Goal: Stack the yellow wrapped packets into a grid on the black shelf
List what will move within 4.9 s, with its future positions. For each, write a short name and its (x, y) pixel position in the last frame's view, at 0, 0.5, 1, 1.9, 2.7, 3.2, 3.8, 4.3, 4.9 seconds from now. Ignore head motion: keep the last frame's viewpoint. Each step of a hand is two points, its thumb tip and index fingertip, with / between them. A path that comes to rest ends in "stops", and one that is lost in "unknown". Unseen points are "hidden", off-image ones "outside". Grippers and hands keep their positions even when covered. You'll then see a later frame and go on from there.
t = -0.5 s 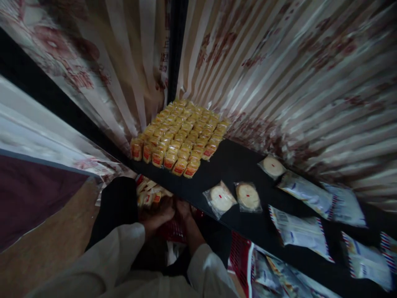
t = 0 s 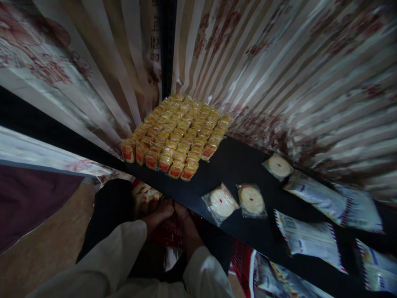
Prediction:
yellow wrapped packet with red label: hidden hidden (167, 218) (167, 235) (212, 188) (209, 160) (208, 156) stops

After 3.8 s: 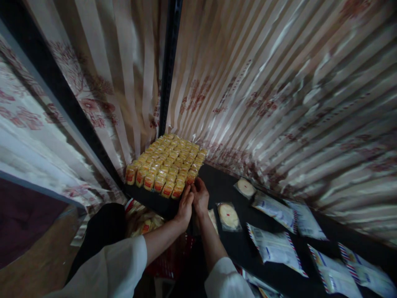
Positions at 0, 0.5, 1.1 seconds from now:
right hand: (193, 184)/(195, 178) (193, 184)/(194, 180) (197, 191)/(200, 184)

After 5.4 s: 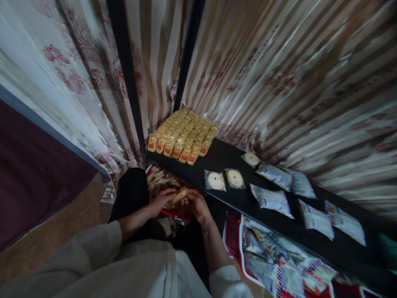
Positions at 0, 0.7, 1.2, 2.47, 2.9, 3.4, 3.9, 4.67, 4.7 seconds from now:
yellow wrapped packet with red label: (180, 195) (185, 185) (210, 166) (206, 149) (204, 152) stops
left hand: (177, 196)/(178, 191) (183, 185)/(185, 175) (203, 171)/(207, 160) (210, 161)/(208, 154) (197, 180)/(202, 176) (164, 205)/(164, 207) unknown

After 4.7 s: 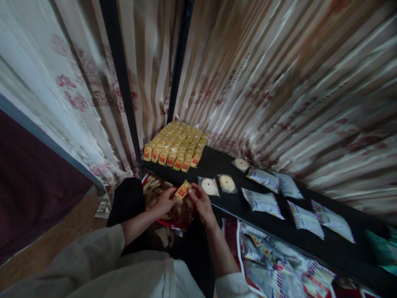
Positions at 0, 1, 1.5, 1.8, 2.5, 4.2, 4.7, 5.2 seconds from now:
yellow wrapped packet with red label: (183, 190) (196, 163) stops
left hand: (178, 198)/(181, 193) (190, 182)/(196, 175) (190, 181)/(197, 171) (190, 181)/(196, 172) (192, 179)/(196, 171) (195, 178)/(195, 170) stops
right hand: (190, 189)/(190, 185) (199, 164)/(199, 162) (198, 165)/(199, 163) (200, 162)/(200, 161) (206, 156)/(199, 153) (212, 143)/(204, 138) (213, 139)/(204, 136) (218, 142)/(209, 138)

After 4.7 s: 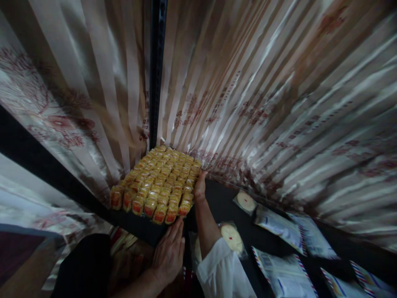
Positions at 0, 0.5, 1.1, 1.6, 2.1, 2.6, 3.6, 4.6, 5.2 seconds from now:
yellow wrapped packet with red label: hidden hidden hidden hidden hidden outside (160, 295) (184, 221) (182, 214)
left hand: (183, 240)/(184, 222) (182, 241)/(185, 224) (151, 292)/(162, 288) outside/(142, 289) outside/(145, 293) outside/(146, 277) (145, 286)/(149, 286) (176, 255)/(179, 242) (175, 243)/(180, 228)
right hand: (206, 172)/(195, 166) (212, 177)/(200, 169) (174, 279)/(167, 265) unknown

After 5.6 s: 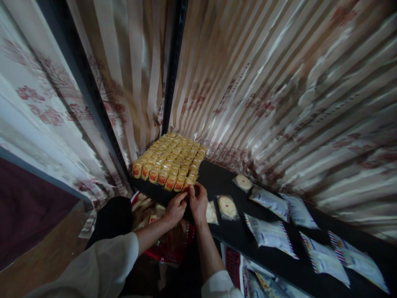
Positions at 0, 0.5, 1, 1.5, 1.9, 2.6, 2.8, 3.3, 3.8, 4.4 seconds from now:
left hand: (186, 205)/(189, 193) (184, 203)/(191, 191) (185, 201)/(189, 190) (187, 199)/(189, 189) (187, 200)/(189, 188) (188, 200)/(190, 188) (188, 199)/(190, 188) (189, 200)/(190, 189) (187, 200)/(190, 188) (160, 234)/(166, 232)
right hand: (193, 186)/(195, 184) (198, 180)/(193, 175) (202, 175)/(197, 170) (206, 170)/(199, 164) (208, 165)/(200, 159) (208, 157)/(198, 152) (209, 157)/(200, 152) (211, 153)/(201, 148) (221, 164)/(213, 158) (171, 231)/(167, 228)

